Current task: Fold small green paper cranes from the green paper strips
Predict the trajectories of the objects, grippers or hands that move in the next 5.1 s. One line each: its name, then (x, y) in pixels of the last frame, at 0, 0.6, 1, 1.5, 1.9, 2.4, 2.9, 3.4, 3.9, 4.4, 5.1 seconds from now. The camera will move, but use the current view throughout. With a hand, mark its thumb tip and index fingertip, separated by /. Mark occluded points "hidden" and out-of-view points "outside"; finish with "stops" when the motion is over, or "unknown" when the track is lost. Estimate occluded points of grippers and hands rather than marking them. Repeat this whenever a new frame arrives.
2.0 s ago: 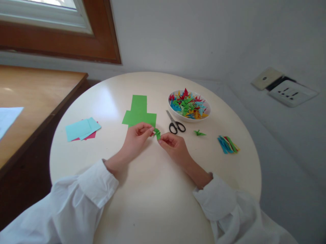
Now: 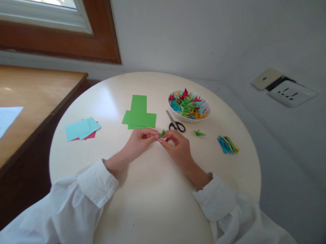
right hand: (159, 139)/(161, 139) (161, 139)/(161, 139) (161, 139)/(162, 139) (161, 141)/(164, 138) (160, 142)/(164, 139) (163, 139)/(165, 137) (163, 140)/(163, 137) (164, 138)/(160, 132) (164, 138)/(162, 139) stops

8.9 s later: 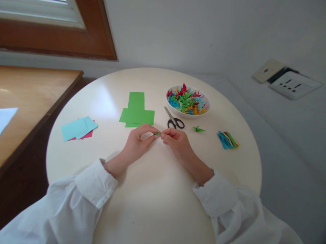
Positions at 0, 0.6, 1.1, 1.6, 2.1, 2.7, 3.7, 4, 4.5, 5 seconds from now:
left hand: (159, 136)/(160, 134) (161, 136)/(159, 136) (160, 135)/(157, 132) (160, 134)/(157, 133) (159, 133)/(155, 135) (159, 132)/(157, 130) (157, 131)/(157, 135) (159, 132)/(158, 135) (154, 127)/(154, 130) (151, 123)/(149, 128)

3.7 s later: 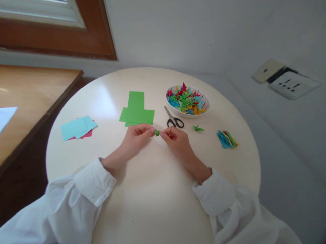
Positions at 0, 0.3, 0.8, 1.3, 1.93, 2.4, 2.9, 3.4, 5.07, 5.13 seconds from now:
small green paper crane: (157, 133) (158, 134) (156, 131) (155, 129) (154, 128) (154, 128) (154, 129) (162, 128) (204, 134) (204, 134)
left hand: (156, 130)/(156, 135) (158, 131)/(158, 135) (153, 126)/(153, 130) (150, 123)/(149, 127) (148, 122)/(147, 127) (148, 122)/(147, 126) (148, 122)/(148, 125) (151, 123)/(153, 127) (124, 116)/(123, 111) (124, 115)/(124, 111)
right hand: (160, 133)/(162, 138) (159, 132)/(159, 138) (159, 135)/(159, 137) (161, 134)/(161, 137) (160, 133)/(161, 137) (161, 133)/(161, 137) (153, 136)/(159, 138) (164, 130)/(164, 135) (144, 132)/(146, 121) (143, 132)/(145, 122)

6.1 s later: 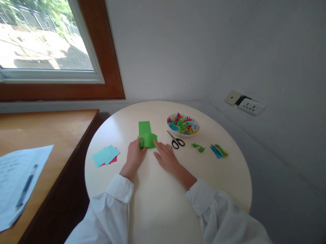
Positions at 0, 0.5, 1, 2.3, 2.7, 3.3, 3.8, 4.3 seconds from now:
green paper strip: (149, 140) (152, 141) (159, 148) (163, 169) (162, 168) stops
green paper strip: (145, 131) (148, 136) stops
left hand: (144, 147)/(142, 139) (144, 142)/(146, 141) (152, 147)/(151, 143) (147, 182)/(151, 180) (145, 187)/(152, 181) (146, 187)/(152, 179) stops
right hand: (155, 153)/(154, 142) (160, 148)/(160, 139) (169, 147)/(168, 147) (164, 176)/(163, 180) (165, 173)/(166, 178) stops

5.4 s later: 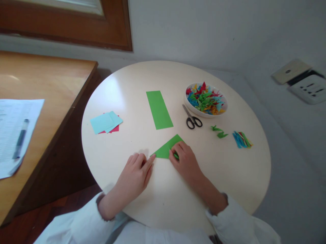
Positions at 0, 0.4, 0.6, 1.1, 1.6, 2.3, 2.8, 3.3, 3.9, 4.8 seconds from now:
left hand: (152, 166)/(156, 155) (152, 166)/(156, 156) (152, 166)/(156, 156) (151, 165)/(154, 156) (163, 180)/(169, 166) (164, 178)/(165, 161) (163, 178)/(164, 161) (164, 178)/(164, 159) (169, 175)/(168, 158) (170, 172)/(174, 157)

